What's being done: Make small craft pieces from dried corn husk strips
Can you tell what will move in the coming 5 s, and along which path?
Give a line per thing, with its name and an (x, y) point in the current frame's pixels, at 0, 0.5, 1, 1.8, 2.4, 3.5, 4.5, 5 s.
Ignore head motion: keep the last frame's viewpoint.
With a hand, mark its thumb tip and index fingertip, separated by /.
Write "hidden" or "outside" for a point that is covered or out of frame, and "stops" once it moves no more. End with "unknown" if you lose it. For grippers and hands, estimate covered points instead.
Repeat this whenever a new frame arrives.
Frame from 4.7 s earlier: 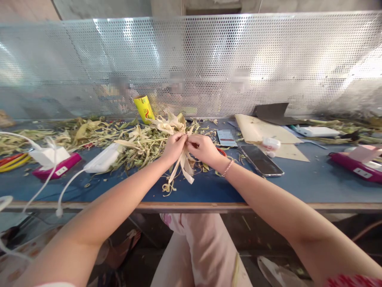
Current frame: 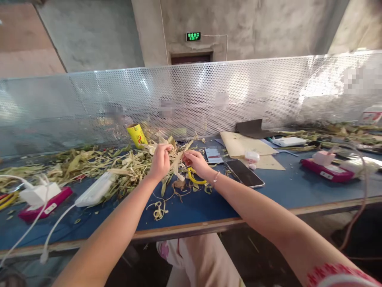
pale corn husk strip craft piece: (177, 159) (170, 161) (161, 153) (166, 146) (166, 148) (118, 148) (132, 141) (182, 151)
scissors with yellow and red handles: (193, 173) (193, 173) (193, 173) (193, 170) (194, 171) (199, 165) (201, 143) (190, 148)
left hand: (168, 151)/(172, 146) (181, 161)/(179, 156) (172, 154)/(169, 159) (172, 153)/(173, 156) (168, 155)/(170, 155) (130, 152)/(130, 152) (135, 150)/(140, 150) (177, 158)/(178, 163)
right hand: (185, 153)/(185, 159) (182, 156)/(182, 159) (185, 156)/(183, 159) (191, 165)/(194, 166) (196, 172)/(196, 163) (198, 170)/(195, 169) (205, 150)/(205, 140) (196, 156)/(194, 145)

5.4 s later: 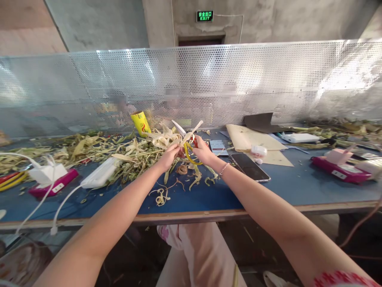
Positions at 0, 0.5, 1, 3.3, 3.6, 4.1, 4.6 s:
pale corn husk strip craft piece: (186, 139) (175, 133) (170, 133) (160, 130) (147, 130) (170, 133) (163, 130)
scissors with yellow and red handles: (191, 141) (188, 143) (187, 144) (184, 147) (192, 141) (197, 138) (195, 139)
left hand: (181, 147)/(181, 150) (173, 141)/(173, 145) (172, 141)/(172, 144) (170, 138)/(167, 143) (156, 135)/(154, 140) (171, 141)/(168, 147) (168, 141)/(170, 140)

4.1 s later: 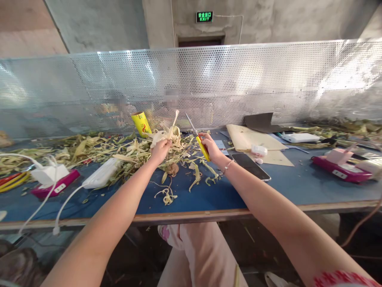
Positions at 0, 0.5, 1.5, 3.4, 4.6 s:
pale corn husk strip craft piece: (171, 133) (164, 131) (161, 128) (166, 137) (168, 134)
scissors with yellow and red handles: (198, 138) (196, 139) (189, 144) (190, 151) (188, 150)
left hand: (172, 142)/(169, 147) (169, 141)/(171, 140) (164, 135)/(163, 141) (168, 143)/(165, 146) (166, 145)/(163, 144)
right hand: (203, 142)/(198, 136) (199, 148)/(196, 136) (189, 152)/(191, 143) (195, 155)/(193, 147) (190, 155)/(190, 145)

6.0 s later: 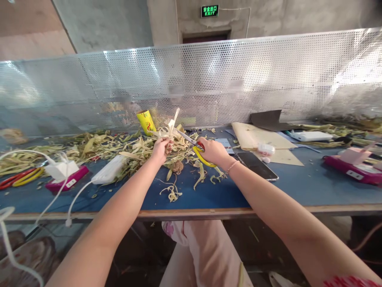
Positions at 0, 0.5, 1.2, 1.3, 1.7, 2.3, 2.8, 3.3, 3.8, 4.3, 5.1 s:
pale corn husk strip craft piece: (170, 130) (148, 125) (185, 135) (188, 138) (190, 141) (194, 138) (194, 139) (182, 143) (182, 139) (187, 138) (183, 137)
scissors with yellow and red handles: (195, 145) (196, 157) (198, 160) stops
left hand: (171, 139)/(169, 139) (159, 131)/(155, 132) (186, 142)/(184, 148) (187, 143)/(185, 150) (189, 146)/(187, 150) (191, 150)/(196, 148) (190, 150)/(195, 141) (187, 145)/(186, 143) (183, 137)/(184, 140) (185, 140)/(187, 138) (185, 141)/(183, 141)
right hand: (197, 150)/(200, 145) (199, 159)/(200, 155) (191, 146)/(193, 147) (192, 145)/(196, 142) (194, 143)/(194, 143) (196, 140)/(199, 140) (195, 140)/(198, 140) (184, 154)/(174, 149) (195, 143)/(190, 136) (200, 138)/(193, 136) (190, 150)/(179, 147)

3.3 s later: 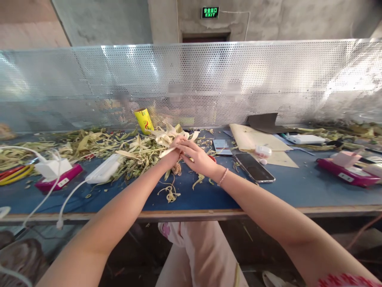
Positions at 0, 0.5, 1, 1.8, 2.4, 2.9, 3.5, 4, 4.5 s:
left hand: (186, 145)/(185, 143) (182, 137)/(182, 140) (185, 140)/(186, 138) (184, 141)/(182, 141) (177, 136)/(177, 139) (181, 137)/(186, 138) (185, 142)/(191, 144) (182, 138)/(182, 142) (182, 138)/(181, 141)
right hand: (183, 155)/(173, 149) (194, 144)/(189, 136) (199, 138)/(192, 136) (189, 150)/(178, 147) (183, 164)/(175, 169) (197, 142)/(188, 131) (193, 145)/(188, 134) (182, 154)/(189, 147) (180, 161)/(180, 162)

